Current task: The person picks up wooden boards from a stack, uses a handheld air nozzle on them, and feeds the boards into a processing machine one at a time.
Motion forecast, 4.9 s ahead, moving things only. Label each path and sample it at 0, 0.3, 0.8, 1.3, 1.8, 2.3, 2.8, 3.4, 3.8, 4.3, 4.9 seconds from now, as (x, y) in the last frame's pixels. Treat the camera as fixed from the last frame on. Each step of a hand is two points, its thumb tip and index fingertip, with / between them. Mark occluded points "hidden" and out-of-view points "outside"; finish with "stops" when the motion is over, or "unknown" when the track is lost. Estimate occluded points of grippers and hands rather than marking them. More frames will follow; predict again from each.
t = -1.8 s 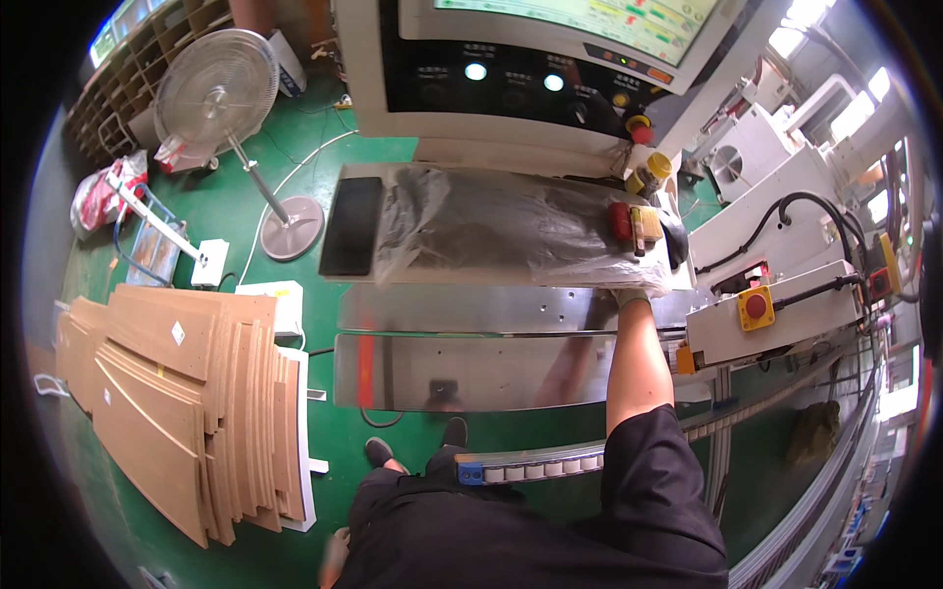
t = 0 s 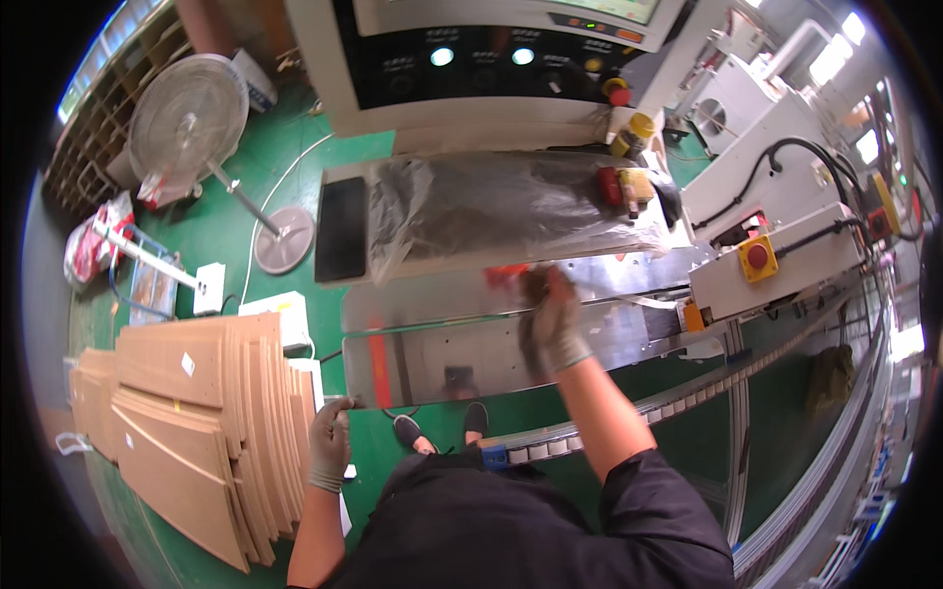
orange air blow gun: (508, 277) (529, 323) (548, 341) (548, 340) (556, 341) (557, 343) (557, 344) (533, 356) (284, 392) (262, 445) (252, 463)
left hand: (343, 414)/(346, 405) (471, 328)/(482, 307) (528, 234)/(534, 219) (508, 227)/(513, 211) (496, 227)/(501, 209) (495, 228)/(501, 208) (504, 230)/(511, 209) (494, 357)/(507, 325) (323, 403)/(333, 377) (282, 458)/(298, 459) (239, 543)/(247, 544)
right hand: (555, 271)/(541, 268) (579, 344)/(566, 340) (598, 362)/(583, 357) (597, 364)/(580, 363) (600, 360)/(582, 360) (603, 360)/(586, 360) (605, 363)/(590, 360) (591, 361)/(576, 362) (346, 446)/(312, 379) (298, 475)/(291, 462) (274, 486)/(289, 484)

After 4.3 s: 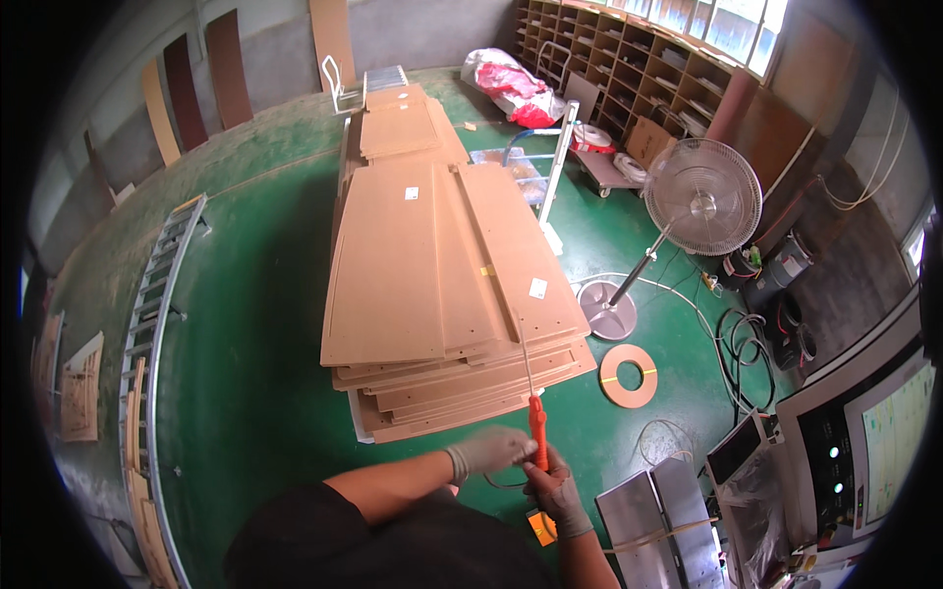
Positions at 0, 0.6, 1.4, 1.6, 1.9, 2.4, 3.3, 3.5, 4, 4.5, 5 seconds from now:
orange air blow gun: (538, 423) (543, 433) (526, 335) (524, 287) (514, 189) (441, 156) (447, 259) (491, 226) (485, 530) (434, 548) (500, 481)
left hand: (523, 440)/(517, 449) (340, 334)/(336, 339) (355, 303)/(331, 301) (382, 295)/(360, 278) (412, 291)/(392, 273) (414, 291)/(393, 274) (412, 287)/(400, 277) (408, 318)/(402, 299) (347, 336)/(340, 338) (364, 413)/(367, 416) (467, 445)/(481, 455)
right hand: (527, 470)/(524, 451) (546, 472)/(538, 477) (544, 354)/(539, 354) (543, 308)/(538, 311) (528, 197)/(524, 213) (449, 159)/(450, 172) (472, 259)/(471, 258) (496, 247)/(494, 261) (476, 544)/(486, 537) (435, 566)/(446, 556) (530, 507)/(536, 481)

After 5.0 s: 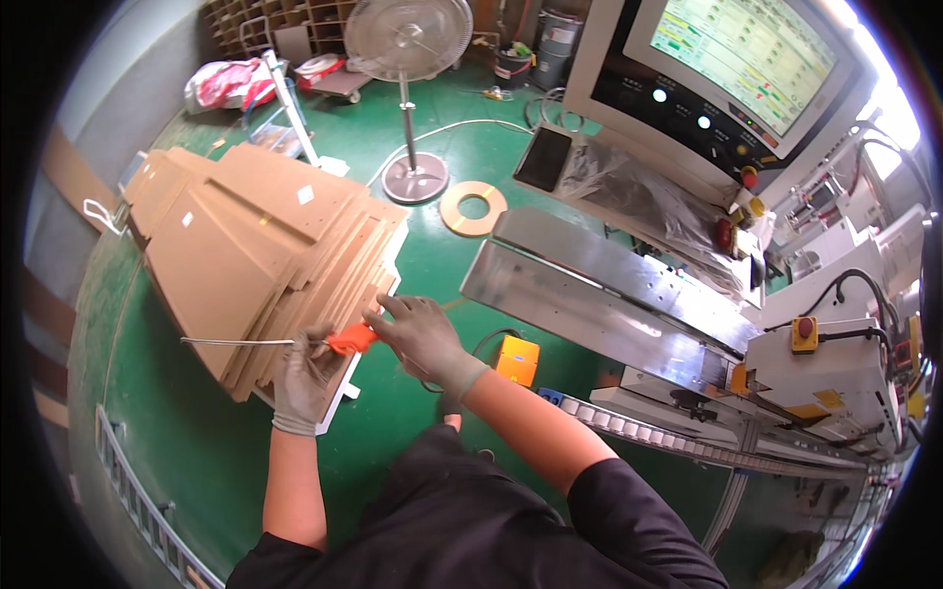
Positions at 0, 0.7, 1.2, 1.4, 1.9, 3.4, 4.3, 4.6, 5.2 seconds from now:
orange air blow gun: (351, 340) (583, 316) (673, 302) (696, 298) (694, 297) hidden hidden (683, 276) (683, 276)
left hand: (300, 333)/(319, 333) (512, 180)/(524, 177) (642, 216)/(653, 218) (650, 221)/(660, 223) (643, 233)/(646, 232) (600, 298)/(596, 281) (379, 307)/(373, 289) (221, 328)/(201, 324) (227, 374)/(231, 384)
right hand: (399, 343)/(377, 316) (632, 401)/(638, 392) (622, 404)/(634, 393) (616, 404)/(626, 394) (604, 412)/(609, 400) (599, 418)/(603, 398) (593, 391)/(595, 392) (563, 390)/(566, 398) (453, 376)/(455, 369)

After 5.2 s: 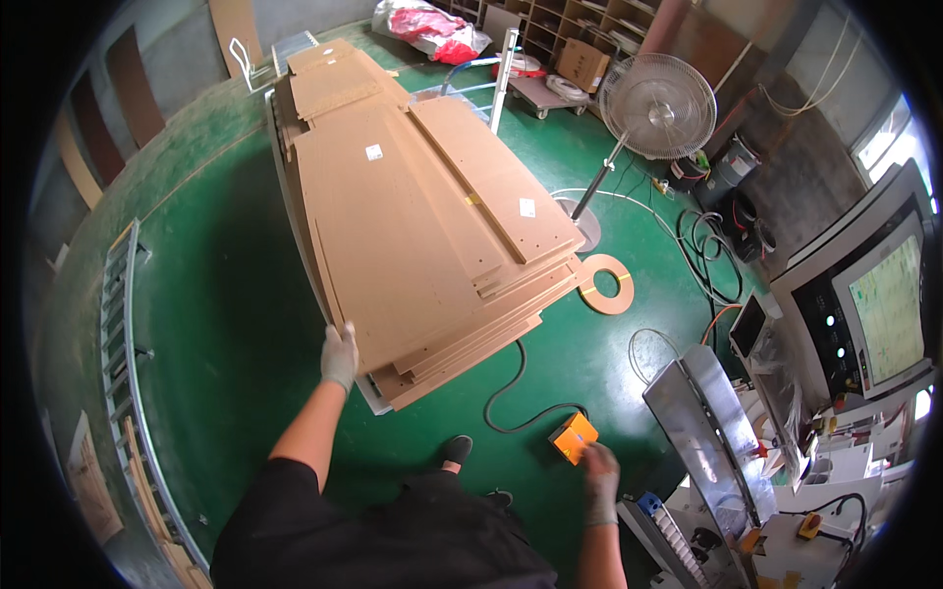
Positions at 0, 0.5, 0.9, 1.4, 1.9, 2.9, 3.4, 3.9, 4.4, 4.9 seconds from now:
grooved wooden board: (380, 228) (447, 418) (552, 563) (630, 576) (650, 573) outside outside stops
wooden board with white label: hidden (395, 204) (395, 204) (395, 204) (395, 204) (395, 204) (395, 204) (395, 204) (391, 217) (387, 273)
left hand: (352, 323)/(344, 330) (375, 405)/(397, 405) (466, 473)/(486, 479) (611, 520)/(612, 522) (667, 513)/(666, 510) (709, 547)/(697, 552) (655, 517)/(650, 505) (341, 311)/(339, 319) (346, 312)/(341, 320) (390, 409)/(400, 413)
right hand: (590, 451)/(588, 444) (517, 512)/(517, 504) outside outside outside outside (680, 565)/(694, 556) (662, 515)/(675, 512) (587, 477)/(600, 468) (453, 414)/(443, 404)

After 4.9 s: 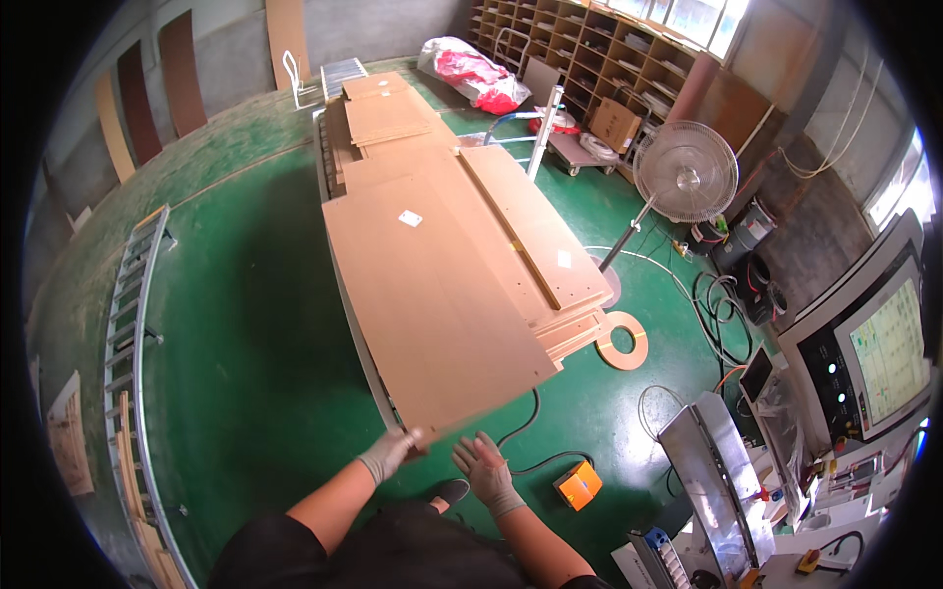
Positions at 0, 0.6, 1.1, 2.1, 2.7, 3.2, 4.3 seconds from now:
wooden board with white label: (435, 302) (529, 426) (627, 545) outside outside outside hidden
wooden board with white label: hidden (449, 238) (449, 238) (449, 238) (449, 238) (449, 238) (446, 259)
left hand: (418, 431)/(425, 438) (384, 382)/(408, 377) (579, 441)/(592, 449) (670, 518)/(692, 495) (688, 567)/(709, 543) (684, 587)/(693, 572) (392, 346)/(394, 353)
right hand: (481, 442)/(470, 433) (648, 536)/(634, 530) outside outside outside outside (536, 518)/(541, 508)

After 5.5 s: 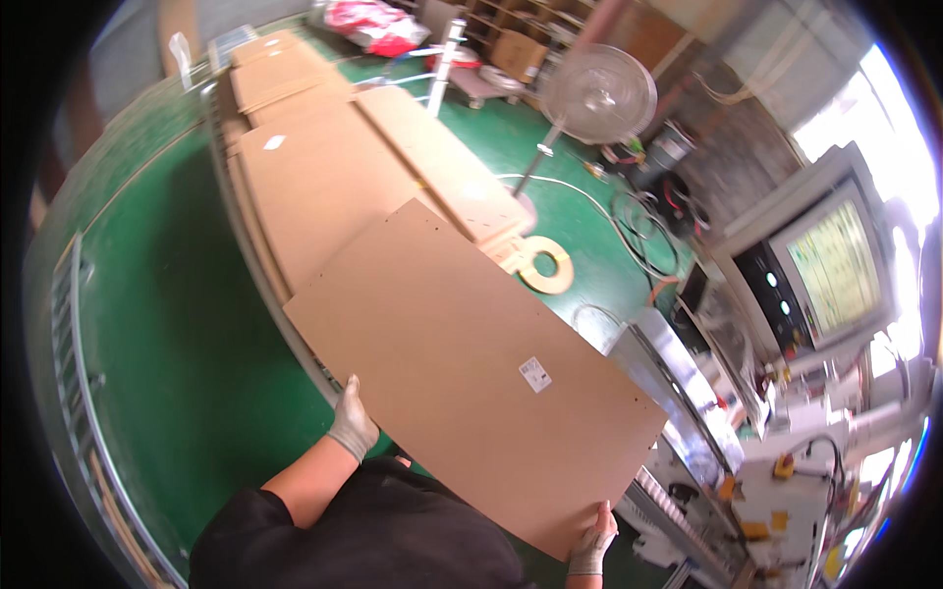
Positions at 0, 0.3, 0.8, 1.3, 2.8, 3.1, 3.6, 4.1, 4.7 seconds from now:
wooden board with white label: (471, 375) (653, 433) (723, 509) (753, 497) (725, 569) (725, 578) stops
wooden board with white label: (324, 191) (324, 191) (324, 191) (324, 191) (324, 191) (324, 191) (329, 211) (327, 214) (345, 318)
left hand: (355, 372)/(379, 366) (482, 400)/(498, 407) (583, 450)/(581, 459) (627, 448)/(608, 440) (578, 430)/(576, 413) (377, 332)/(354, 315) (313, 326)/(285, 310) (289, 318)/(295, 323) (297, 370)/(313, 367)
right hand: (611, 502)/(587, 504) outside outside outside outside outside (567, 578)/(579, 573) (502, 490)/(501, 480) (438, 437)/(427, 434)

